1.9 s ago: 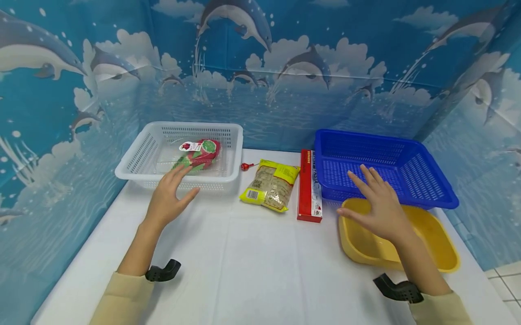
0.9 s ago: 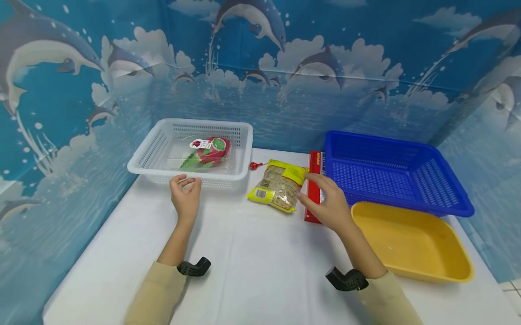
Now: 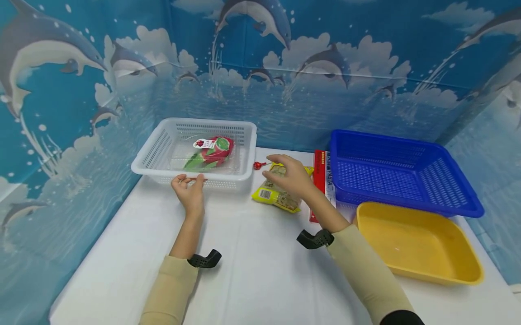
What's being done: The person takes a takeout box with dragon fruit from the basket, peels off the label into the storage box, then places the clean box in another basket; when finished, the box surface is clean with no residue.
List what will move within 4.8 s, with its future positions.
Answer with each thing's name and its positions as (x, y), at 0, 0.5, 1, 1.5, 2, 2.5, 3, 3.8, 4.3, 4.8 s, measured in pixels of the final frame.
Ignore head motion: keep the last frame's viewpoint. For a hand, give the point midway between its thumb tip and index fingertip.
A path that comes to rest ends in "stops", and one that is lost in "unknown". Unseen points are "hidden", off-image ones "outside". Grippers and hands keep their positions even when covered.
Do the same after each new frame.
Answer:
clear plastic takeout box with dragon fruit: (204, 153) (204, 153) (204, 153) (204, 153) (204, 153) (202, 154) (198, 154) (200, 156) (203, 149) (210, 145)
white label with red fruit picture: (204, 144) (204, 144) (204, 144) (204, 144) (204, 144) (202, 144) (197, 143) (199, 145) (203, 137) (211, 131)
right hand: (272, 165) (252, 149) (240, 141) (236, 144) (240, 147) (239, 147) (235, 146) (232, 143) (238, 139) (249, 136)

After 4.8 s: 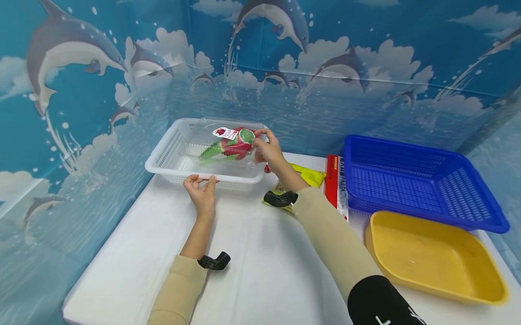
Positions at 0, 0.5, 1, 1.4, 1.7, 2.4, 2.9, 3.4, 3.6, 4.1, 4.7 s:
clear plastic takeout box with dragon fruit: (224, 146) (229, 139) (245, 135) (267, 135) (282, 136) (302, 146) (310, 162) (308, 183) (306, 190) (306, 209) (304, 231)
white label with red fruit picture: (225, 133) (233, 125) (250, 119) (272, 120) (287, 122) (309, 132) (313, 148) (315, 170) (313, 179) (309, 198) (306, 220)
right hand: (262, 138) (273, 132) (293, 129) (317, 130) (334, 132) (360, 145) (368, 161) (371, 182) (369, 190) (365, 211) (361, 233)

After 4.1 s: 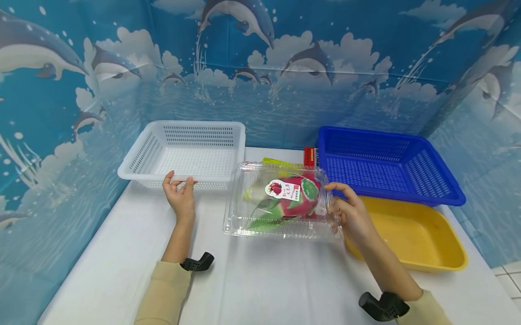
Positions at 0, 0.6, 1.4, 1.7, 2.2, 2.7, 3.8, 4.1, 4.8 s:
clear plastic takeout box with dragon fruit: (281, 200) (281, 222) (280, 235) stops
white label with red fruit picture: (282, 190) (282, 211) (281, 224) (280, 225) stops
left hand: (190, 174) (190, 174) (190, 174) (190, 174) (191, 174) (208, 182) (248, 218) stops
right hand: (336, 197) (334, 218) (330, 232) (328, 232) (326, 233) (326, 234) (305, 223) (301, 223) (298, 223)

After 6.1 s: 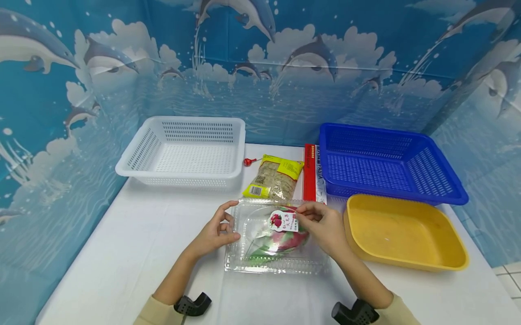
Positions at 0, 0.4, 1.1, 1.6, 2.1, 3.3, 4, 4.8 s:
white label with red fruit picture: (284, 221) (293, 219) (318, 223) (346, 222) (371, 222) (369, 232) (364, 233) (364, 233)
right hand: (305, 215) (317, 214) (341, 214) (369, 217) (397, 215) (390, 225) (396, 221) (414, 210)

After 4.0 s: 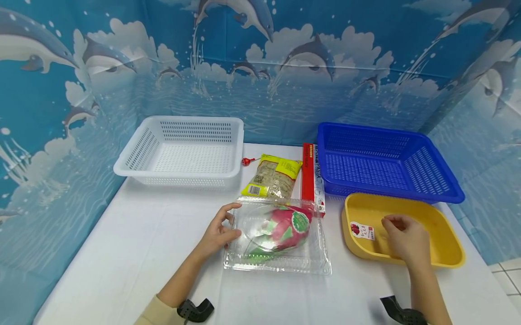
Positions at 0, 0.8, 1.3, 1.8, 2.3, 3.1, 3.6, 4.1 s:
clear plastic takeout box with dragon fruit: (276, 235) (273, 236) (270, 238) (268, 234) (275, 221) (312, 179) (346, 160) (367, 153)
left hand: (248, 219) (245, 219) (242, 219) (240, 216) (247, 196) (280, 150) (312, 128) (334, 124)
right hand: (394, 220) (411, 209) (425, 198) (430, 194) stops

